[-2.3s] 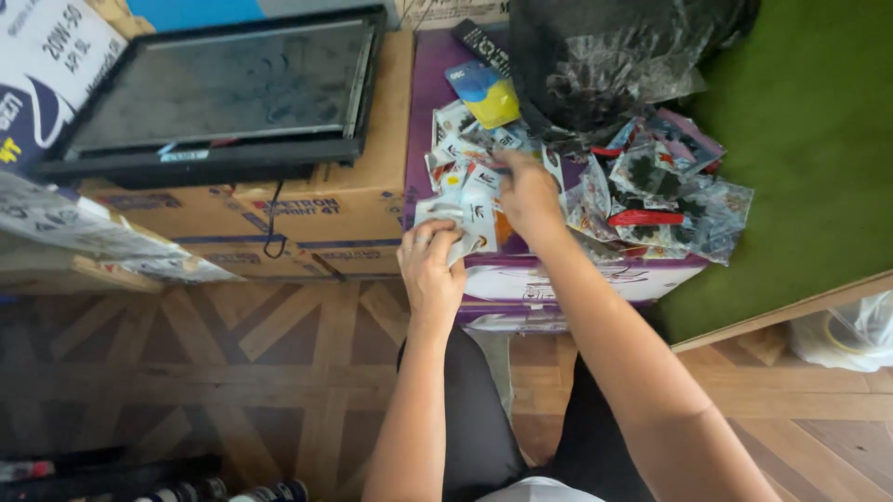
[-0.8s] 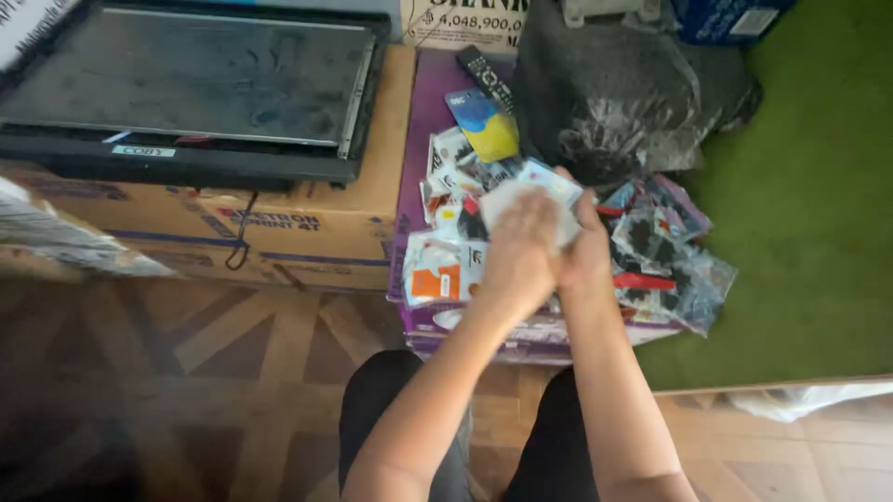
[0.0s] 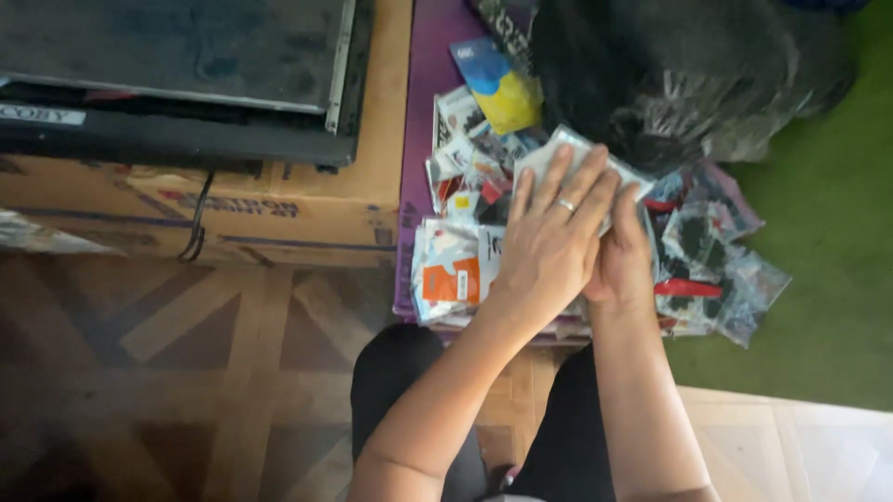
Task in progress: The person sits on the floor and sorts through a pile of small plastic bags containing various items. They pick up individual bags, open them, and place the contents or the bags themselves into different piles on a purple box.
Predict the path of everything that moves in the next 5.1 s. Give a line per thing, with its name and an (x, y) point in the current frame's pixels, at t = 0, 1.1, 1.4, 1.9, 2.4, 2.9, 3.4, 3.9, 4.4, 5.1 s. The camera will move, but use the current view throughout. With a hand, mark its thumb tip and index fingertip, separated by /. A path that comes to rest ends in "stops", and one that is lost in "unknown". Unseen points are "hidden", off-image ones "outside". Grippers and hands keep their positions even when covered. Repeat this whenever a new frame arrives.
white wiping cloth: (565, 174) (496, 218) (510, 271) (513, 299) (573, 227) (572, 224) (553, 212) (612, 258) (422, 212) (472, 243)
pink-edged zip bag with sprocket: hidden (546, 227) (535, 223) (558, 235) (585, 236) (592, 233) (597, 244) (599, 282) (476, 295) (476, 295)
white and blue MBi packet: hidden hidden hidden hidden hidden hidden hidden hidden (538, 186) (586, 221)
left hand: (591, 226)/(613, 171) (509, 224)/(501, 216) (500, 284)/(507, 266) (527, 320)/(517, 303) (594, 268)/(580, 216) (597, 276)/(583, 211) (539, 240)/(546, 201) (591, 293)/(596, 256) (441, 233)/(426, 236) (489, 254)/(457, 238)
right hand: (642, 198)/(588, 181) (584, 216)/(578, 186) (534, 252)/(563, 198) (565, 230)/(572, 221) (588, 233)/(572, 211) (592, 231)/(575, 218) (600, 238)/(603, 218) (653, 243)/(624, 213) (498, 256)/(503, 205) (628, 211)/(624, 217)

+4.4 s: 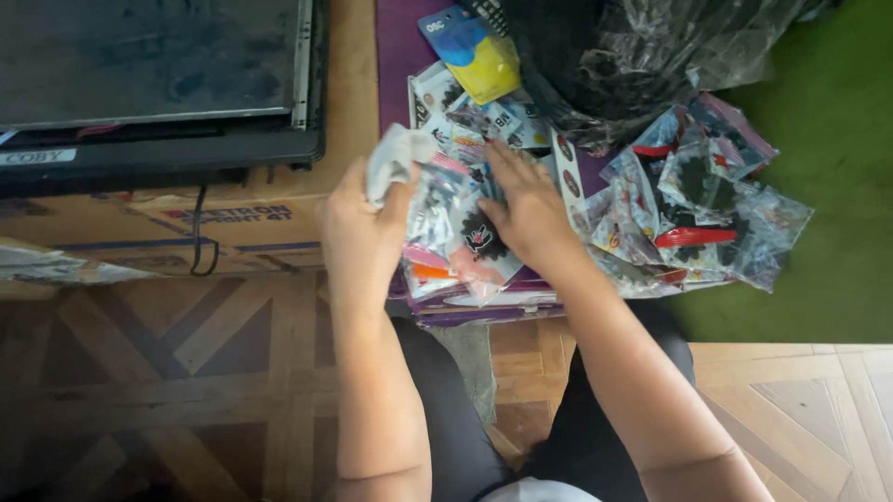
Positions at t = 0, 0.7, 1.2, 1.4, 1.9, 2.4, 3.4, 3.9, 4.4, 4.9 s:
white wiping cloth: (395, 160) (454, 193) (512, 146) (553, 165) (560, 157) (531, 146) (498, 222) (489, 216) (545, 135) (476, 142)
white and blue MBi packet: (519, 128) (571, 158) (537, 200) (512, 161) (510, 153) (555, 149) hidden hidden hidden hidden
clear bag with black sprocket: hidden hidden hidden hidden hidden hidden (508, 149) (522, 125) (572, 119) (515, 177)
left hand: (417, 181)/(402, 186) (472, 202)/(439, 190) (525, 183)/(520, 147) (545, 206)/(570, 186) (560, 198)/(579, 193) (535, 175)/(527, 129) (506, 251)/(497, 210) (486, 234)/(498, 211) (536, 183)/(555, 135) (468, 162)/(476, 128)
right hand: (484, 207)/(484, 152) (613, 142)/(609, 149) (561, 159)/(543, 154) (589, 152)/(571, 151) (598, 150)/(566, 150) (562, 166)/(575, 139) (513, 197)/(523, 139) (547, 153)/(555, 156) (582, 139)/(567, 135) (547, 168)/(534, 157)

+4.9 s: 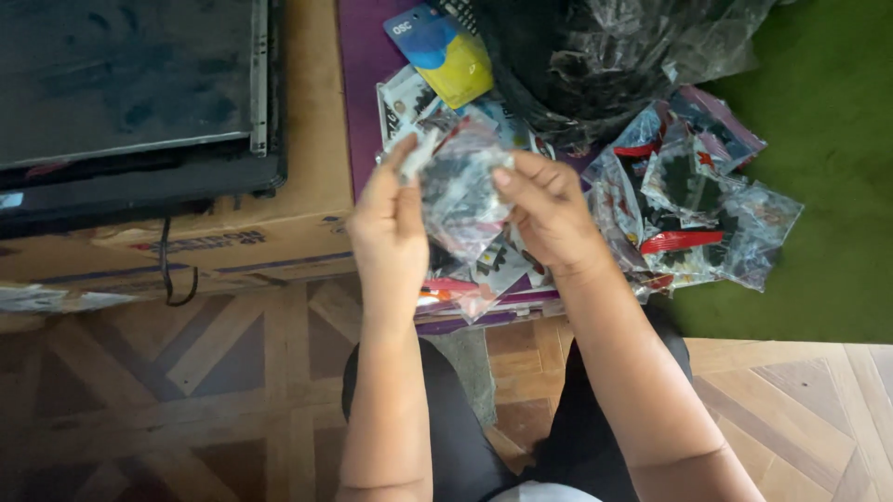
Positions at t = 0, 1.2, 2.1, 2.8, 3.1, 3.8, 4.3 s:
white wiping cloth: (416, 156) (369, 183) (446, 256) (492, 163) (448, 152) (409, 195) (435, 208)
clear bag with black sprocket: (463, 188) (443, 231) hidden hidden hidden hidden hidden
red and white parts packet: hidden hidden (445, 164) (492, 128) (478, 167) (466, 171) (462, 230)
left hand: (410, 178)/(414, 141) (379, 193)/(372, 164) (469, 275)/(453, 253) (469, 227)/(510, 147) (452, 198)/(468, 130) (458, 192)/(446, 153) (435, 204)/(458, 198)
right hand: (499, 172)/(486, 160) (449, 175)/(467, 130) (486, 134)/(482, 129) (541, 121)/(528, 117) (469, 180)/(470, 156) (497, 150)/(506, 137) (468, 165)/(491, 120)

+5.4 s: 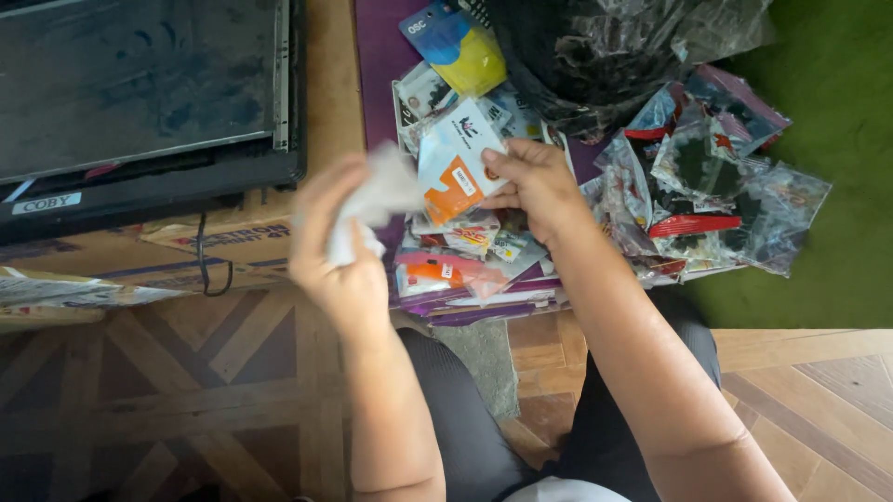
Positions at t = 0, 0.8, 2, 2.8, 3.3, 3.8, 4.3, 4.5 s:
white wiping cloth: (370, 202) (446, 146) (368, 198) hidden hidden (360, 196) (424, 232) (405, 226)
white and orange parts packet: (458, 163) (469, 162) (421, 186) (294, 219) (242, 232) hidden hidden hidden
clear printed bag with black sprocket: hidden hidden (454, 135) (428, 130) (444, 128) (436, 80) (446, 156) (444, 164)
left hand: (367, 221)/(385, 176) (441, 201)/(449, 130) (413, 175)/(405, 171) (281, 178)/(280, 182) (262, 187)/(275, 192) (375, 188)/(360, 196) (456, 249)/(430, 217) (412, 235)/(412, 209)
right hand: (492, 154)/(491, 154) (475, 168)/(467, 157) (492, 144)/(496, 146) (444, 149)/(430, 112) (438, 149)/(443, 123) (469, 76)/(473, 56) (455, 164)/(482, 141) (466, 185)/(476, 160)

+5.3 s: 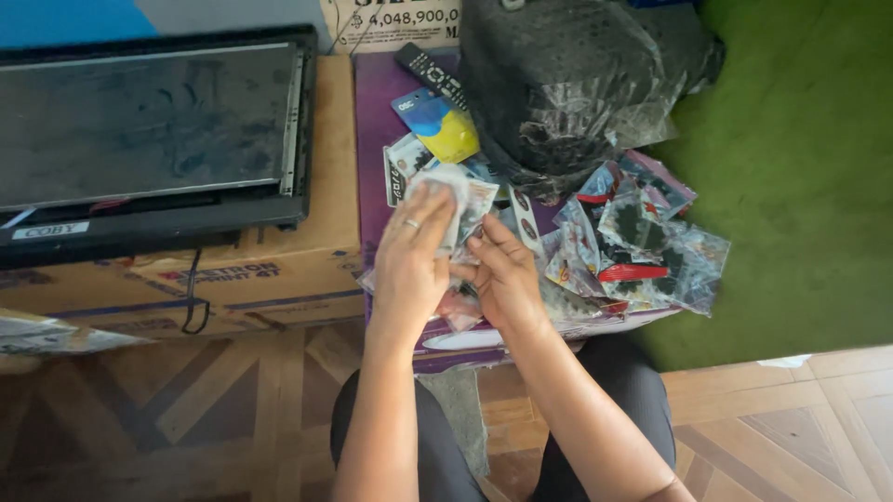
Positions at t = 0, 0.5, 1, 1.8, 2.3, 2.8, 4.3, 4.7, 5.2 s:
white wiping cloth: (440, 195) (428, 235) (444, 212) (382, 225) (418, 253) (420, 262) (357, 214) (384, 235) (407, 211)
clear printed bag with black sprocket: (467, 209) (463, 210) (468, 214) (432, 230) hidden hidden hidden hidden hidden
white and blue MBi packet: (459, 182) (459, 182) (459, 182) (459, 182) (440, 179) (432, 172) (434, 165) (402, 190) hidden
left hand: (444, 237)/(458, 203) (410, 246)/(439, 215) (441, 228)/(460, 202) (387, 226)/(389, 220) (421, 267)/(425, 244) (432, 269)/(426, 251) (352, 213)/(352, 186) (404, 215)/(387, 188) (397, 222)/(408, 210)
right hand: (474, 244)/(473, 219) (490, 240)/(488, 214) (477, 245)/(475, 228) (483, 218)/(478, 202) (443, 191)/(471, 170) (437, 185)/(451, 171) (444, 151)/(444, 145) (417, 179)/(425, 174) (436, 200)/(420, 188)

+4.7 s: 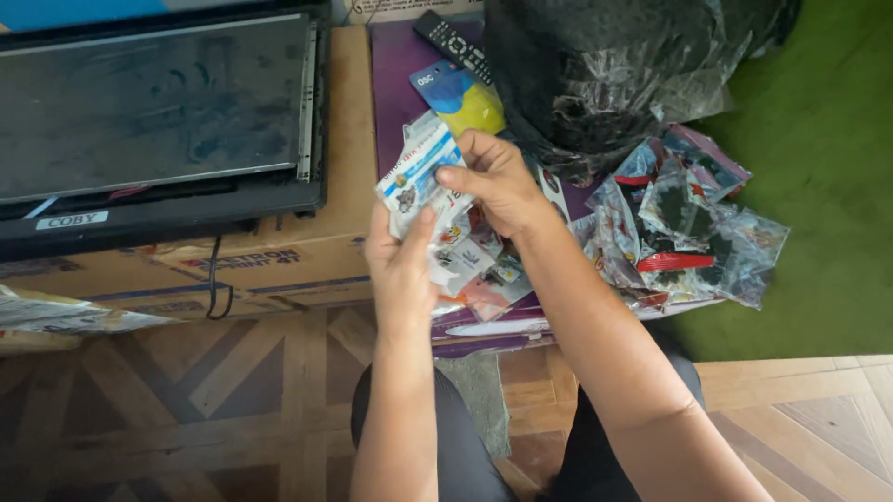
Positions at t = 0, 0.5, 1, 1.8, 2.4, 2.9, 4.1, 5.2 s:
white wiping cloth: (405, 230) (430, 206) (455, 229) (461, 231) (457, 234) (461, 242) (381, 167) (406, 184)
left hand: (426, 209)/(408, 179) (419, 217)/(432, 206) (449, 261)/(466, 248) (459, 265)/(476, 255) (453, 272)/(471, 260) (455, 273)/(471, 261) (404, 192)/(392, 158) (413, 206)/(410, 194)
right hand: (441, 167)/(449, 161) (458, 184)/(441, 171) (448, 184)/(462, 173) (453, 186)/(459, 170) (445, 183)/(457, 169) (450, 178)/(459, 178) (450, 142)/(442, 150) (472, 180)/(494, 158)

